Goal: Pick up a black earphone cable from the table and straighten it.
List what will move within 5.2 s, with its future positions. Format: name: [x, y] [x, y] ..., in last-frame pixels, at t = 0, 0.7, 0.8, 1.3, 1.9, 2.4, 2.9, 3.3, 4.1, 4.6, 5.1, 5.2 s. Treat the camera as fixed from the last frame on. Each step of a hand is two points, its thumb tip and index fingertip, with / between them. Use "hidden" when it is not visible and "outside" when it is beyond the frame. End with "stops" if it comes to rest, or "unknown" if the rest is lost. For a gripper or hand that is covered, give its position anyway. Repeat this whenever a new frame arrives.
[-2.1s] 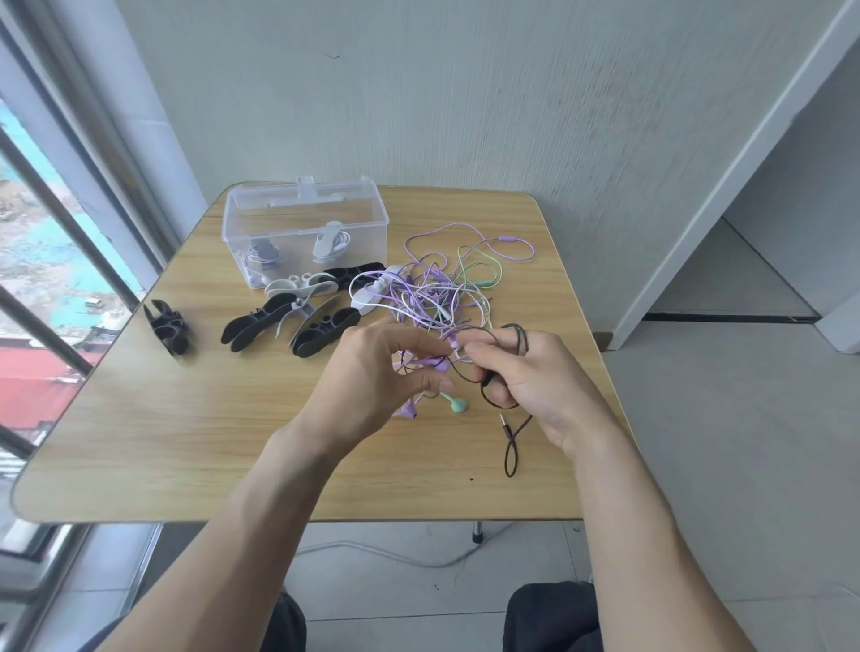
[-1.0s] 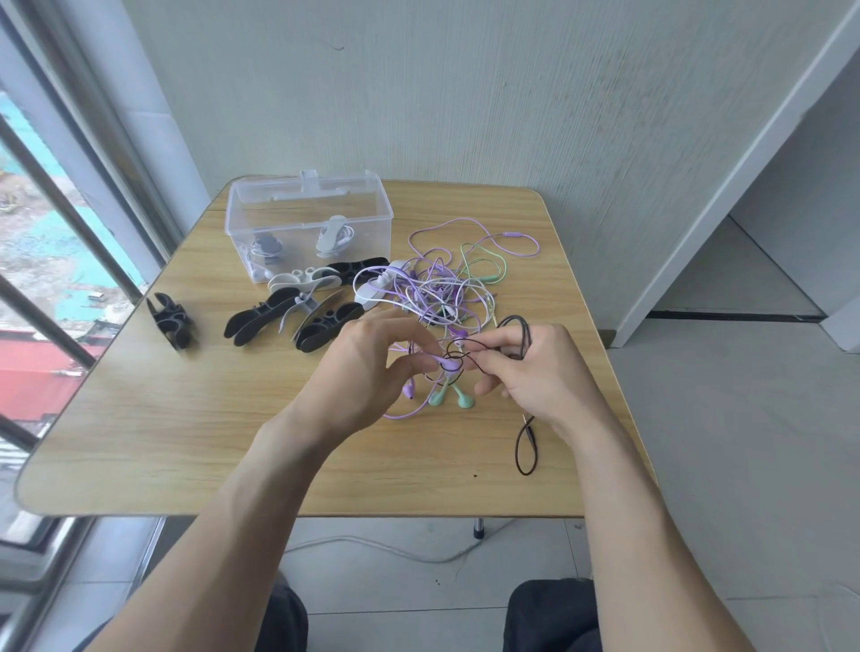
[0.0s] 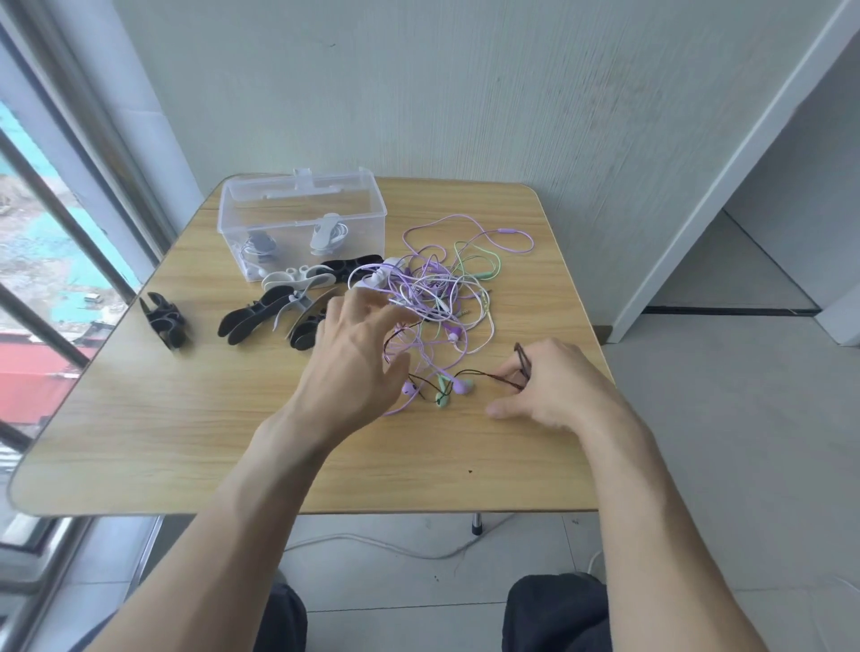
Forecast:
black earphones: [511, 376] [544, 319] [543, 311] [572, 320] [519, 279] [491, 42] [488, 189] [479, 163] [488, 169] [476, 181] [478, 194] [486, 196]
tangle of purple, white and green earphones: [427, 296] [427, 299] [427, 299] [426, 296] [427, 312] [421, 271] [442, 331] [439, 341] [444, 342] [440, 350] [437, 353] [440, 357]
left hand: [405, 355]/[418, 319] [357, 306]/[356, 282] [383, 328]/[392, 272] [444, 328]/[446, 314] [454, 395]/[442, 296] [419, 129]/[416, 153] [472, 128]/[448, 149] [448, 161]/[429, 186] [395, 131]/[401, 177] [394, 133]/[393, 171] [445, 151]/[419, 185] [453, 148]/[429, 186]
right hand: [482, 411]/[490, 384] [525, 299]/[517, 319] [523, 289]/[510, 308] [596, 256]/[575, 279] [486, 266]/[500, 301] [479, 63]/[498, 107] [450, 231]/[473, 234] [458, 166]/[478, 207] [494, 171]/[507, 217] [517, 221]/[486, 197] [444, 218]/[465, 215] [443, 209]/[444, 204]

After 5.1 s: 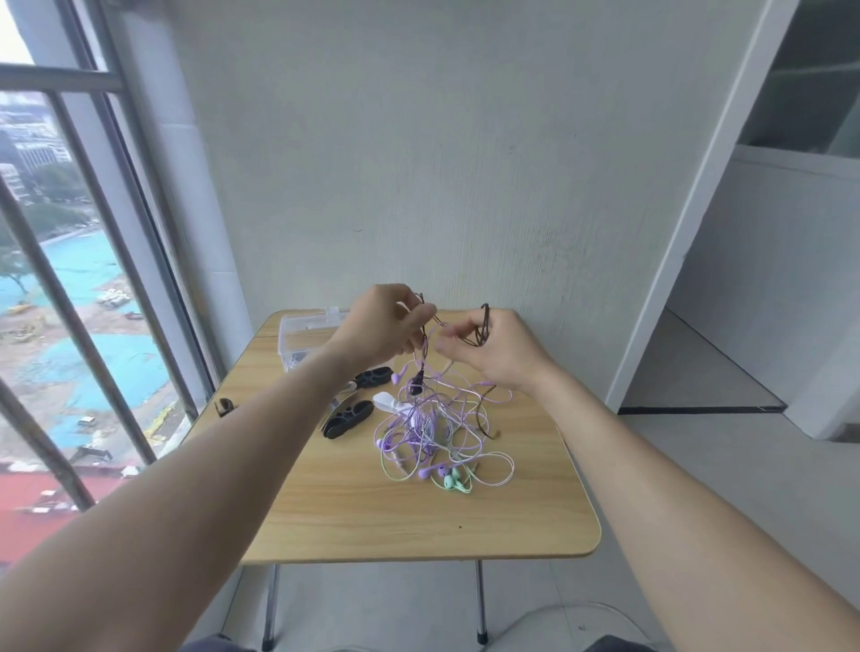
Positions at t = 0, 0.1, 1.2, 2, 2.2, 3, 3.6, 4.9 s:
black earphones: [450, 329] [454, 331] [459, 317] [462, 321] [465, 322] [481, 344] [488, 333] [520, 314]
tangle of purple, white and green earphones: [430, 428] [431, 429] [433, 427] [429, 429] [429, 430] [434, 441] stops
left hand: [431, 307]/[417, 325] [435, 306]/[422, 326] [419, 341]/[426, 327] [356, 306]/[369, 301] [349, 304]/[359, 300] [411, 337]/[406, 335] [451, 361]/[451, 359] [417, 378]/[411, 377]
right hand: [431, 343]/[443, 341] [430, 339]/[430, 336] [453, 336]/[459, 344] [477, 340]/[485, 347] [491, 337]/[495, 344] [481, 321]/[485, 329] [488, 314]/[491, 330] [513, 282]/[521, 303]

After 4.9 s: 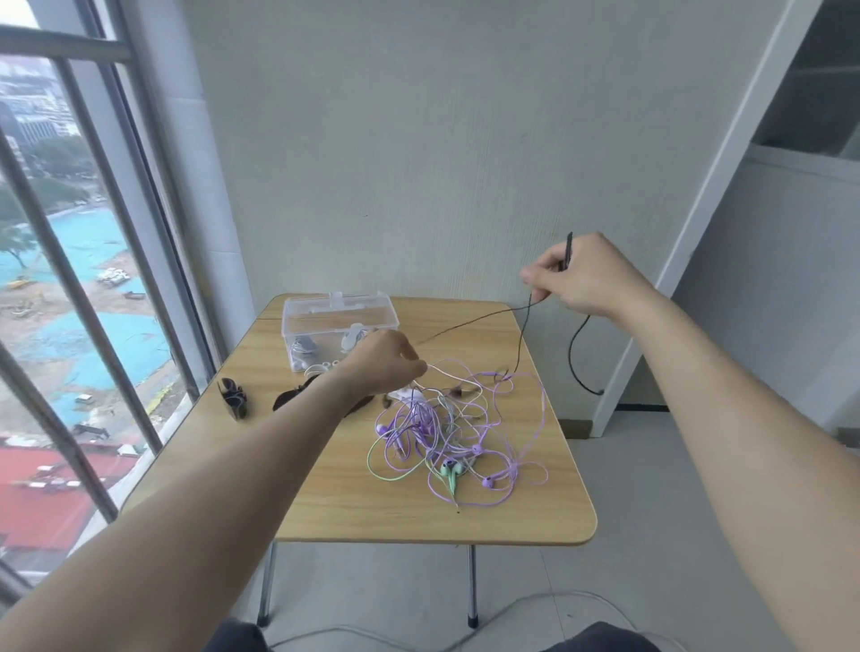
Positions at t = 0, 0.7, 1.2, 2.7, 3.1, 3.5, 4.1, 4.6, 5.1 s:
black earphones: [528, 304] [556, 190] [560, 215] [530, 384] [493, 502] [482, 435] [497, 363] [496, 388] [465, 370]
tangle of purple, white and green earphones: [437, 430] [448, 432] [448, 432] [448, 432] [454, 428] [447, 381] [431, 356] stops
left hand: [422, 364]/[416, 363] [496, 319]/[477, 277] [480, 307]/[496, 319] [412, 371]/[403, 389] [420, 462]/[417, 476] [426, 389]/[426, 393] [423, 366]/[412, 376] [367, 312]/[377, 322] [427, 299]/[437, 311]
right hand: [523, 271]/[530, 292] [571, 142]/[553, 148] [559, 185]/[540, 184] [524, 401]/[523, 400] [488, 513]/[504, 495] [473, 439]/[475, 424] [513, 381]/[508, 368] [522, 360]/[517, 349] [457, 399]/[451, 398]

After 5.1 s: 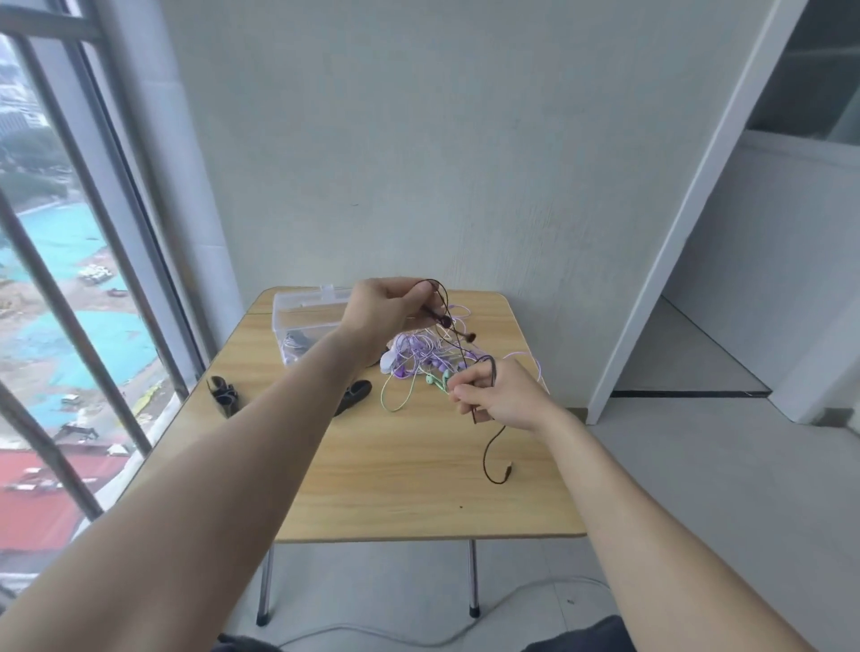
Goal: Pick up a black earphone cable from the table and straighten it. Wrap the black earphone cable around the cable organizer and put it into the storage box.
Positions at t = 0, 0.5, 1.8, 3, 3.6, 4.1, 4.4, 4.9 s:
black earphones: [465, 363] [431, 400] [433, 468] [392, 462] [398, 448] [402, 448] [406, 458] [407, 445]
left hand: [424, 290]/[435, 302] [263, 370]/[266, 382] [426, 413]/[430, 430] [387, 396]/[401, 414] [390, 364]/[409, 362] [403, 395]/[418, 389] [427, 420]/[439, 418] [396, 394]/[403, 380]
right hand: [457, 393]/[451, 392] [501, 391]/[502, 411] [466, 401]/[454, 390] [475, 384]/[472, 366] [421, 422]/[414, 438] [411, 442]/[413, 462] [413, 441]/[435, 465] [450, 431]/[457, 449]

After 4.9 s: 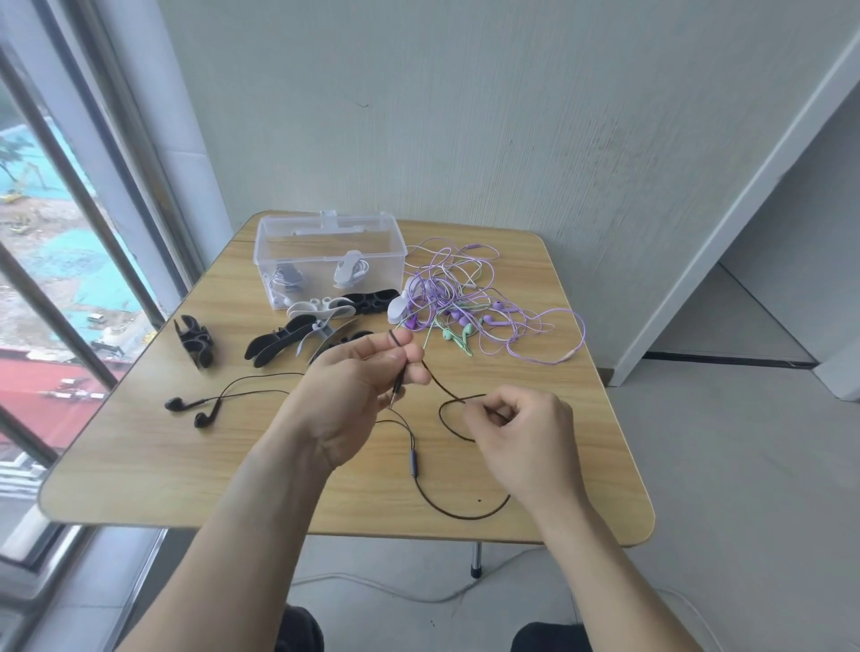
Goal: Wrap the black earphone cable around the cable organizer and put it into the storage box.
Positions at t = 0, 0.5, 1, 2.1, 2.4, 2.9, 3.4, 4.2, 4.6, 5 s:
black earphones: [417, 423] [421, 425] [462, 418] [453, 427] [425, 400] [438, 443] [420, 374] [434, 378] [414, 367] [436, 399]
left hand: [405, 357]/[415, 340] [420, 380]/[447, 370] [459, 405]/[477, 424] [449, 418]/[465, 437] [395, 337]/[426, 339] [430, 424]/[443, 456] [384, 327]/[401, 349] [428, 354]/[435, 384] [406, 332]/[436, 339] [427, 400]/[437, 426]
right hand: [473, 408]/[481, 432] [439, 421]/[444, 445] [496, 367]/[495, 382] [475, 390]/[477, 398] [436, 422]/[422, 447] [443, 421]/[447, 449] [444, 401]/[433, 427] [482, 378]/[478, 408] [414, 429]/[403, 445] [450, 402]/[442, 438]

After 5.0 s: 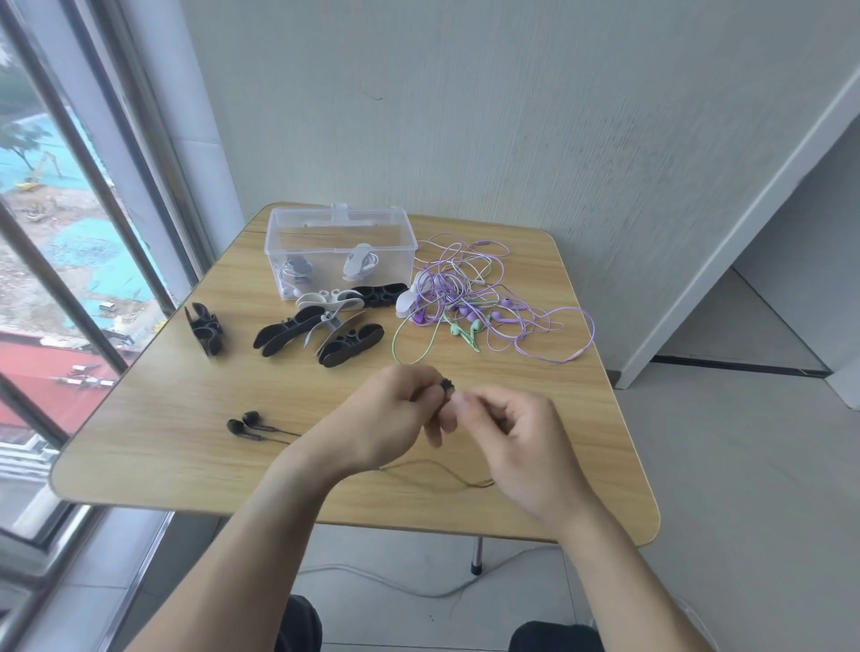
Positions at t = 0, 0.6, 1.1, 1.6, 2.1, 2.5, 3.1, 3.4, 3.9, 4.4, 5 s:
black earphones: [443, 393] [417, 347] [463, 423] [440, 369] [440, 382] [463, 415] [448, 382] [452, 380] [432, 384] [420, 400] [417, 400]
left hand: [433, 393]/[443, 420] [399, 319]/[436, 314] [466, 376]/[455, 438] [429, 327]/[437, 365] [453, 368]/[449, 401] [472, 376]/[431, 406] [449, 366]/[465, 374] [440, 385]/[454, 391] [455, 391]/[447, 398] [428, 360]/[401, 402] [414, 371]/[401, 389]
right hand: [457, 396]/[448, 431] [460, 392]/[442, 415] [464, 400]/[466, 442] [472, 377]/[476, 421] [444, 399]/[438, 431] [485, 378]/[483, 393] [446, 393]/[425, 389] [456, 394]/[442, 386] [475, 369]/[463, 388] [421, 412]/[423, 402] [416, 401]/[417, 410]

